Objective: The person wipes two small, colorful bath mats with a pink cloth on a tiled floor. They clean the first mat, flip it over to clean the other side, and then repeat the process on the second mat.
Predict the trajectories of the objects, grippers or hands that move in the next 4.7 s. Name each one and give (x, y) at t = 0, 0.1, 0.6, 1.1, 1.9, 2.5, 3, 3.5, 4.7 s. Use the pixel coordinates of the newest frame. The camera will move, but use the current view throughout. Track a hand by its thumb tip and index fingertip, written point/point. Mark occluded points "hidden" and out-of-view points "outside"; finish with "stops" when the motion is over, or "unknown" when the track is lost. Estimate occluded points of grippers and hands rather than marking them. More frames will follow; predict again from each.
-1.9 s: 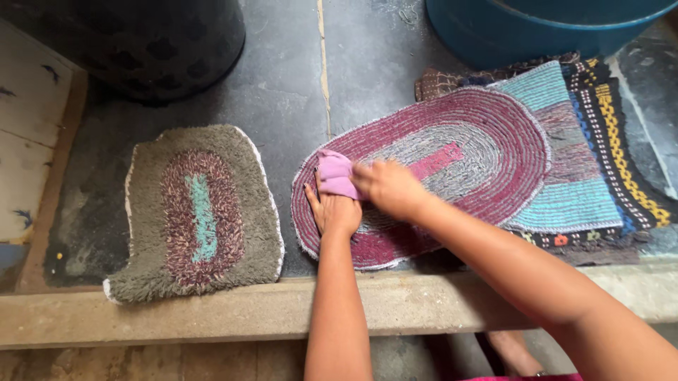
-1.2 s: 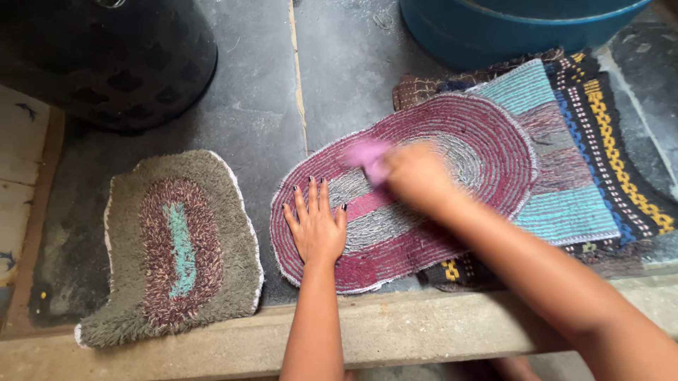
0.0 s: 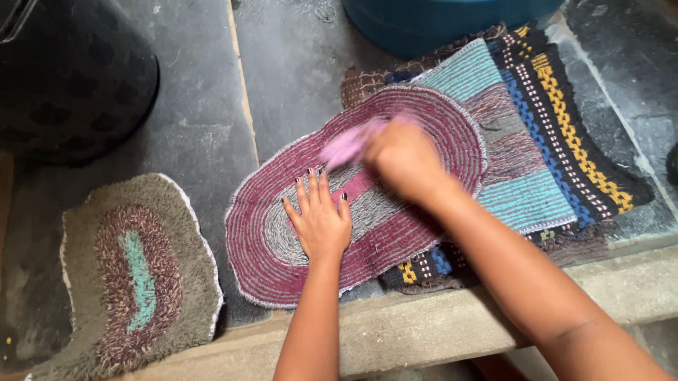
pink cloth: (355, 143) (412, 78) (357, 150) (348, 140) (260, 224) (314, 154) (337, 158) (360, 160) (451, 103)
left hand: (343, 200)/(320, 176) (344, 200)/(321, 174) (338, 201)/(319, 177) (260, 231)/(247, 200) (254, 225)/(245, 197) (255, 226)/(244, 196) (332, 202)/(303, 175) stops
right hand: (382, 158)/(377, 158) (427, 113)/(424, 110) (379, 163)/(364, 152) (350, 163)/(337, 139) (298, 221)/(279, 220) (332, 180)/(321, 174) (363, 169)/(354, 161) (394, 169)/(384, 169) (471, 116)/(457, 104)

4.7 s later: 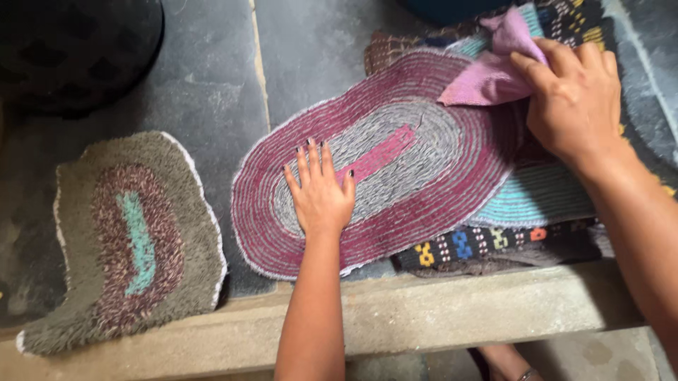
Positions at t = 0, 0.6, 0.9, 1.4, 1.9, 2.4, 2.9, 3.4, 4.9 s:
pink cloth: (498, 69) (551, 34) (397, 132) (372, 152) (356, 136) (395, 98) (306, 162) (341, 86) (328, 105)
left hand: (349, 174)/(320, 144) (349, 174)/(320, 144) (349, 174)/(320, 144) (352, 172)/(324, 143) (355, 175)/(326, 145) (301, 190)/(275, 158) (297, 195)/(268, 163) (298, 195)/(270, 164) (297, 189)/(268, 157)
right hand: (519, 86)/(505, 71) (545, 75)/(530, 52) (448, 137)/(434, 141) (383, 178)/(362, 172) (393, 131)/(373, 122) (420, 115)/(411, 93) (342, 160)/(333, 153) (351, 104)/(351, 95) (337, 139)/(316, 116)

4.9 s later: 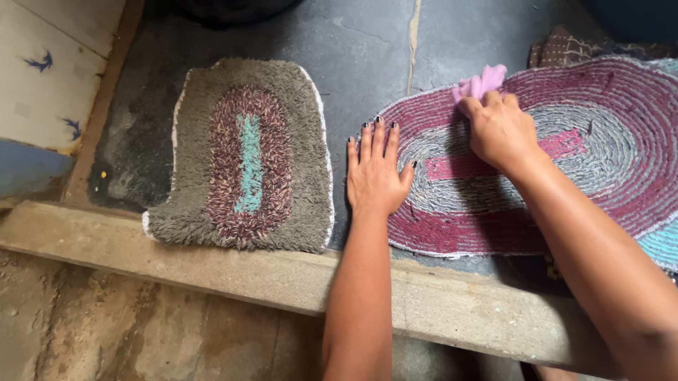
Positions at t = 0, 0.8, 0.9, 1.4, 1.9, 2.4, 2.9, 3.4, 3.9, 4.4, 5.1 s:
pink cloth: (480, 87) (430, 165) (554, 81) (585, 143) outside (461, 103) (466, 152) outside (613, 89) (619, 79) (614, 73)
maroon and grey oval mat with pink stripe: (524, 156) (524, 156) (524, 156) (524, 156) (524, 156) (438, 182) (456, 183) (663, 138) outside outside outside
grey-green shaggy mat with turquoise stripe: (249, 161) (249, 161) (249, 161) (249, 161) (249, 161) (249, 161) (249, 161) (249, 161) (249, 161) (255, 153) (486, 111)
left hand: (411, 163)/(393, 123) (406, 166)/(389, 126) (404, 166)/(388, 126) (401, 167)/(386, 127) (403, 166)/(389, 126) (341, 139)/(347, 125) (386, 143)/(363, 115) (646, 230)/(645, 176) (624, 240)/(617, 213) (326, 146)/(304, 135) (517, 124)/(498, 86)
right hand: (475, 125)/(460, 95) (493, 161)/(473, 156) (576, 121)/(566, 115) (619, 175)/(611, 141) (672, 132)/outside (478, 133)/(473, 105) (491, 173)/(491, 135) outside (624, 121)/(616, 98) (620, 124)/(613, 101) (618, 113)/(609, 87)

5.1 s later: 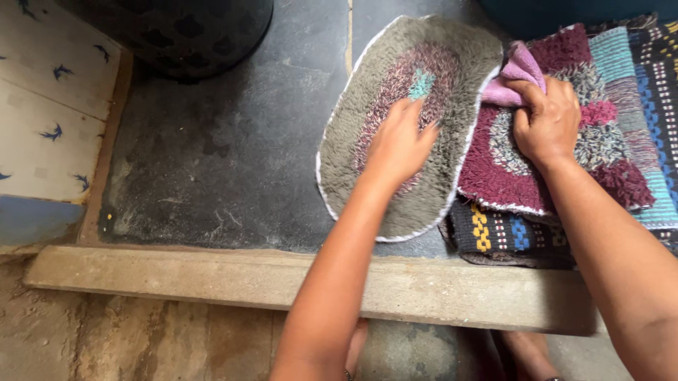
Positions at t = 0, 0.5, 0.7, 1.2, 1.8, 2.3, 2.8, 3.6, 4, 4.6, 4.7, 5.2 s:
pink cloth: (515, 78) (518, 79) (483, 63) (466, 75) (588, 78) (393, 172) (386, 212) (360, 140) (414, 74) (420, 205) (452, 167) (453, 143)
grey-green shaggy mat with turquoise stripe: (405, 125) (405, 129) (405, 129) (396, 128) (431, 152) stops
left hand: (431, 132)/(414, 103) (375, 222)/(345, 176) (380, 225)/(350, 181) (404, 221)/(393, 203) (403, 223)/(380, 183) (391, 247)/(356, 187) (396, 248)/(361, 186) (405, 246)/(368, 186) (414, 224)/(375, 178) (419, 227)/(391, 168) stops
right hand: (526, 111)/(513, 91) (526, 97)/(522, 82) (468, 94)/(498, 65) (453, 105)/(469, 57) (590, 81)/(631, 53) (422, 164)/(419, 161) (416, 182)/(403, 177) (391, 154)/(367, 144) (434, 119)/(419, 106) (466, 166)/(445, 158) (484, 148)/(472, 138) (472, 132)/(454, 117)

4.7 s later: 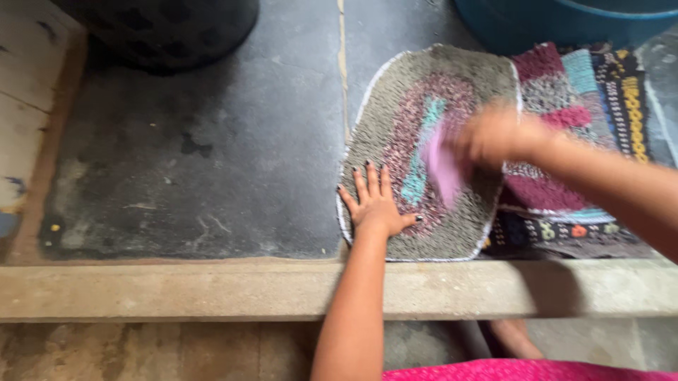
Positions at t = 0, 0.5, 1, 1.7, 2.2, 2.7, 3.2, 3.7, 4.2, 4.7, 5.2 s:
pink cloth: (443, 161) (447, 137) (430, 85) (345, 209) (356, 173) (372, 126) (455, 27) (501, 20) (481, 6) outside (512, 67)
grey-green shaggy mat with turquoise stripe: (424, 152) (424, 152) (423, 148) (412, 131) stops
left hand: (414, 221)/(381, 167) (416, 219)/(382, 166) (355, 185)/(331, 172) (315, 171)/(298, 139) (346, 188)/(333, 139) (375, 194)/(338, 145) (428, 189)/(384, 152) (429, 189)/(389, 148) (428, 194)/(388, 148) (435, 194)/(396, 147) (428, 196)/(389, 148)
right hand: (473, 142)/(460, 134) (465, 127)/(448, 114) (460, 82)/(433, 63) (385, 211)/(367, 207) (396, 178)/(376, 171) (417, 146)/(393, 143) (462, 88)/(445, 75) (481, 86)/(471, 76) (456, 65)/(435, 49) (485, 63)/(466, 48) (519, 88)/(493, 58)

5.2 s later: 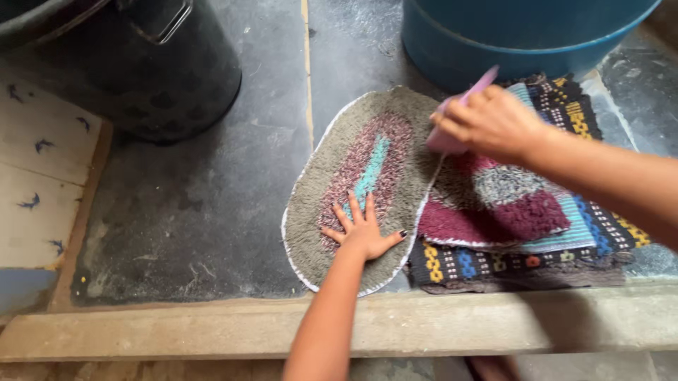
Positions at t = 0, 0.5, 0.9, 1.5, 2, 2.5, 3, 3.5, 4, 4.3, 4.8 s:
pink cloth: (456, 119) (431, 156) (448, 107) (329, 249) (329, 163) (372, 115) (379, 117) (382, 153) (383, 130) (295, 237) (295, 177)
grey-green shaggy mat with turquoise stripe: (363, 185) (377, 186) (379, 140) (413, 178) stops
left hand: (404, 239)/(367, 196) (407, 258)/(389, 221) (328, 209)/(343, 174) (374, 267)/(343, 224) (373, 266)/(335, 230) (374, 266)/(336, 233) (376, 267)/(337, 231) (366, 260)/(321, 224) (366, 260)/(322, 226) (369, 275)/(335, 229) (366, 275)/(327, 226)
right hand: (466, 136)/(436, 113) (437, 143)/(438, 139) (476, 97)/(473, 92) (376, 251)/(347, 240) (356, 193)/(336, 192) (366, 161)/(350, 151) (365, 150)/(348, 134) (399, 156)/(393, 148) (385, 153)/(390, 149) (342, 233)/(315, 227) (339, 199)/(315, 199)

